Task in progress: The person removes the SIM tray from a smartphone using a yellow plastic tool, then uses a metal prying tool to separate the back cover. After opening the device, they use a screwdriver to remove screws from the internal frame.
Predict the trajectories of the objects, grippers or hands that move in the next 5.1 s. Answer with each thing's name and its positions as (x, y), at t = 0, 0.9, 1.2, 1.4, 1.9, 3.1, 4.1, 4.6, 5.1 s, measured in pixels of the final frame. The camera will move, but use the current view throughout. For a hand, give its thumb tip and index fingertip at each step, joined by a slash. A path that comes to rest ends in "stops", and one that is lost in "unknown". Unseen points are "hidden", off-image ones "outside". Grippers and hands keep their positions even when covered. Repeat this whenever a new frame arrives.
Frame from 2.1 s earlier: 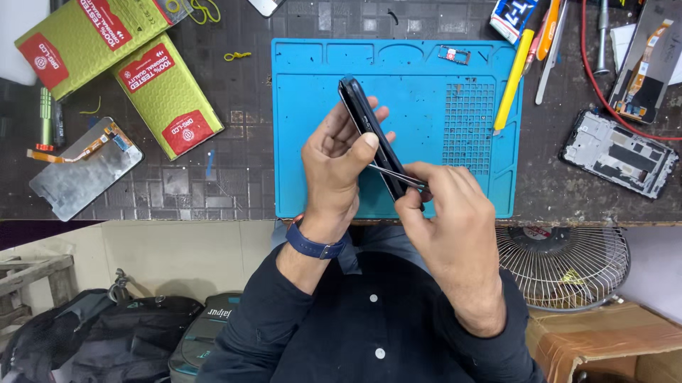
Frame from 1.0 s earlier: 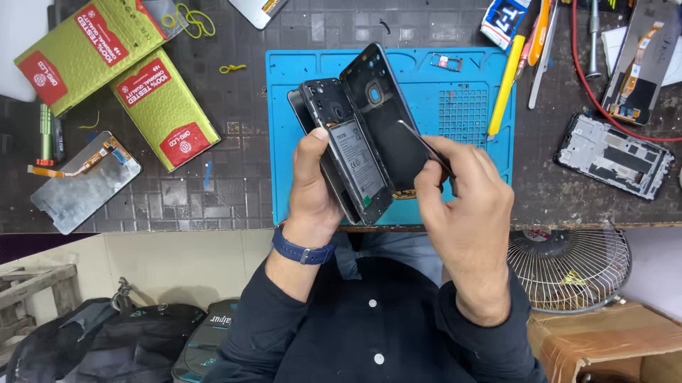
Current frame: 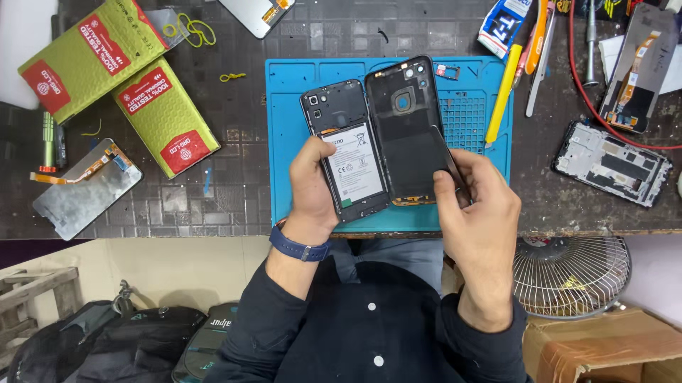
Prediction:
black smartphone body: (345, 151) (350, 151) (351, 150) (350, 149) (277, 179) (363, 186) (370, 175) stops
black phone back cover: (408, 131) (419, 138) (425, 139) (430, 137) (393, 79) (309, 80) (309, 80) (309, 80) (303, 31)
metal tweezers used for prying: (450, 157) (461, 149) (472, 140) (475, 138) (453, 72) (409, 164) (592, 79) (608, 89) (625, 100)
left hand: (329, 144)/(359, 126) (335, 142)/(374, 123) (328, 134)/(370, 103) (328, 131)/(370, 97) (242, 162)/(290, 115) (332, 185)/(366, 162) (316, 179)/(308, 171) (292, 143)/(285, 128) (309, 113)/(312, 93)
right hand: (440, 173)/(448, 153) (454, 166)/(454, 150) (461, 165)/(459, 150) (466, 160)/(465, 143) (445, 94)/(442, 80) (396, 182)/(390, 166) (588, 115)/(598, 83) (527, 124)/(563, 101) (534, 70)/(550, 51)

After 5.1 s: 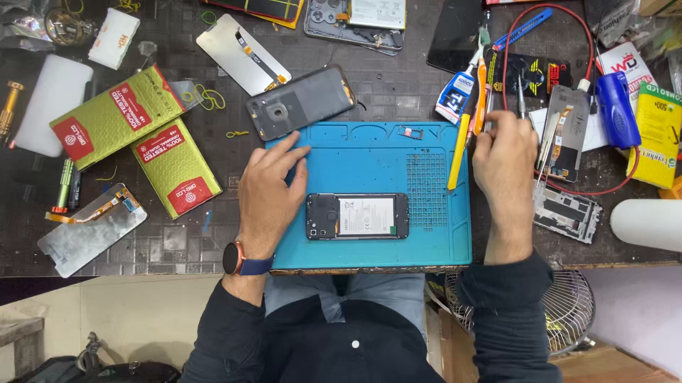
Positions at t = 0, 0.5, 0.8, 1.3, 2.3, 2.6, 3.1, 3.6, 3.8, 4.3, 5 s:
silver screwdriver: (521, 101) (521, 101) (521, 105) (552, 144) (414, 217) (412, 211) (419, 206) (422, 207) (421, 208) (436, 205) (537, 94)
orange and white toothbrush: (481, 90) (473, 69) (471, 80) stops
left hand: (303, 164)/(306, 148) (328, 192)/(326, 181) (324, 187)/(323, 181) (322, 182)/(321, 177) (322, 183)/(322, 179) (322, 181)/(324, 178) (324, 183)/(324, 179) (324, 184)/(324, 180) (322, 183)/(323, 181) (327, 187)/(325, 178) (334, 192)/(333, 185)
right hand: (482, 131)/(492, 117) (470, 116)/(480, 124) (529, 124)/(545, 120) (578, 145)/(578, 144) (414, 215)/(437, 196) (417, 215)/(431, 185) (419, 214)/(452, 199) (415, 212)/(454, 204) (417, 214)/(454, 205) (427, 209)/(476, 199) (496, 119)/(518, 108)

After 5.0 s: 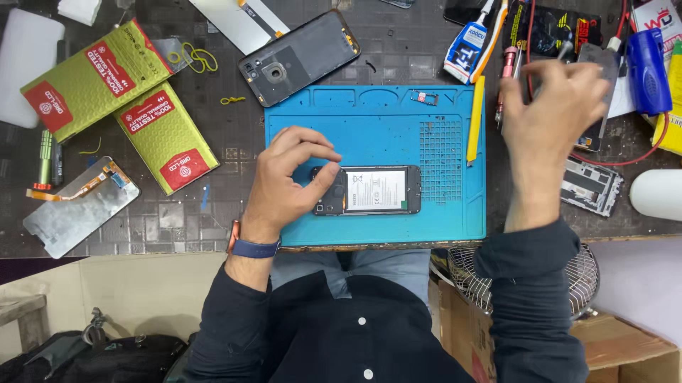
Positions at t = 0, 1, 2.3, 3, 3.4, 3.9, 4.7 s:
black phone back cover: (299, 59) (299, 59) (299, 59) (299, 59) (301, 56) (331, 80) (334, 98)
silver screwdriver: (563, 53) (560, 68) stops
red screwdriver: (506, 77) (464, 175) (435, 177) (432, 172) (442, 166) (446, 161) (439, 157)
left hand: (336, 166)/(334, 158) (361, 221)/(366, 163) (359, 231)/(365, 174) (360, 227)/(364, 171) (280, 109)/(272, 86) (287, 110)/(280, 101) (301, 132)/(290, 121)
right hand: (512, 85)/(537, 72) (439, 175)/(503, 160) (415, 179)/(446, 160) (423, 174)/(445, 158) (430, 166)/(460, 145) (432, 164)/(465, 141) (427, 167)/(464, 151)

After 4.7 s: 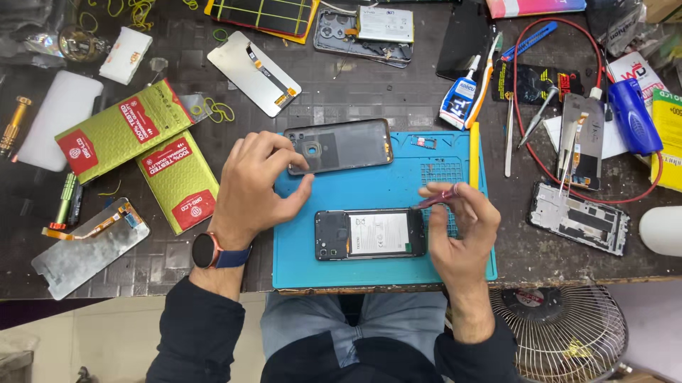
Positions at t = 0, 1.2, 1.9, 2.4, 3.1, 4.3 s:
red screwdriver: (438, 197) (430, 208) (434, 207) (438, 204) (445, 197) (433, 200)
left hand: (308, 178)/(299, 168) (305, 309)/(286, 307) (305, 268)/(290, 264) (278, 293)/(259, 290) (382, 185)/(391, 176) (386, 205)/(393, 201)
right hand: (428, 208)/(461, 190) (420, 214)/(452, 202) (420, 213)/(457, 202) (426, 213)/(463, 199) (433, 207)/(466, 191) (421, 211)/(453, 187)

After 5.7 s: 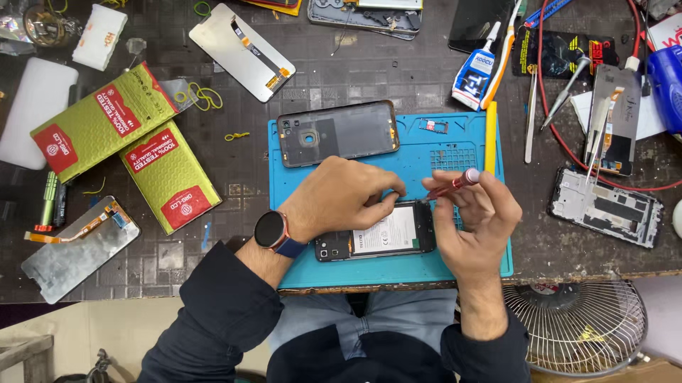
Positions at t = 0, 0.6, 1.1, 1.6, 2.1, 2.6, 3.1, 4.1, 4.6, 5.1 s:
red screwdriver: (452, 185) (467, 189) (475, 186) (458, 192) (459, 196) (458, 196) (460, 197) (464, 192) stops
left hand: (392, 201)/(398, 194) (402, 213)/(401, 192) (365, 150)/(369, 136) (359, 153)/(358, 138) (381, 171)/(379, 164) (385, 177)/(383, 171) (402, 210)/(397, 197) (388, 276)/(410, 202) (389, 275)/(408, 202) (397, 263)/(409, 205)
right hand: (436, 198)/(481, 175) (447, 195)/(509, 168) (451, 190)/(510, 166) (438, 197)/(479, 174) (443, 198)/(485, 179) (448, 198)/(494, 188) (456, 207)/(494, 190) (451, 198)/(505, 183) (450, 201)/(496, 187) (445, 200)/(498, 179)

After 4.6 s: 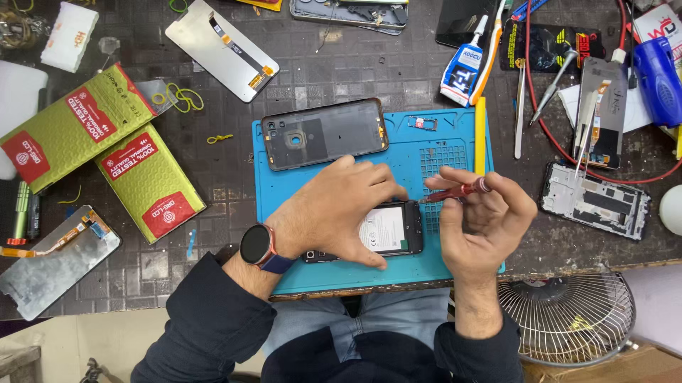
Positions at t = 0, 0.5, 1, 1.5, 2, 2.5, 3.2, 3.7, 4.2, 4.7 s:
red screwdriver: (455, 191) (457, 190) (465, 194) (446, 199) (445, 201) (430, 217) (434, 219) (436, 213) (448, 212) (469, 217)
left hand: (382, 274)/(399, 198) (390, 262)/(400, 202) (394, 219)/(398, 208) (335, 135)/(331, 128) (366, 156)/(360, 149) (366, 160)/(359, 155) (370, 171)/(367, 165) (380, 186)/(375, 177) (387, 204)/(384, 197) (396, 220)/(395, 211)
right hand: (441, 197)/(488, 182) (437, 196)/(490, 173) (444, 201)/(503, 173) (426, 205)/(467, 173) (427, 206)/(466, 176) (416, 223)/(451, 191) (418, 223)/(454, 206) (430, 217)/(473, 193) (442, 217)/(482, 197) (469, 221)/(516, 207)

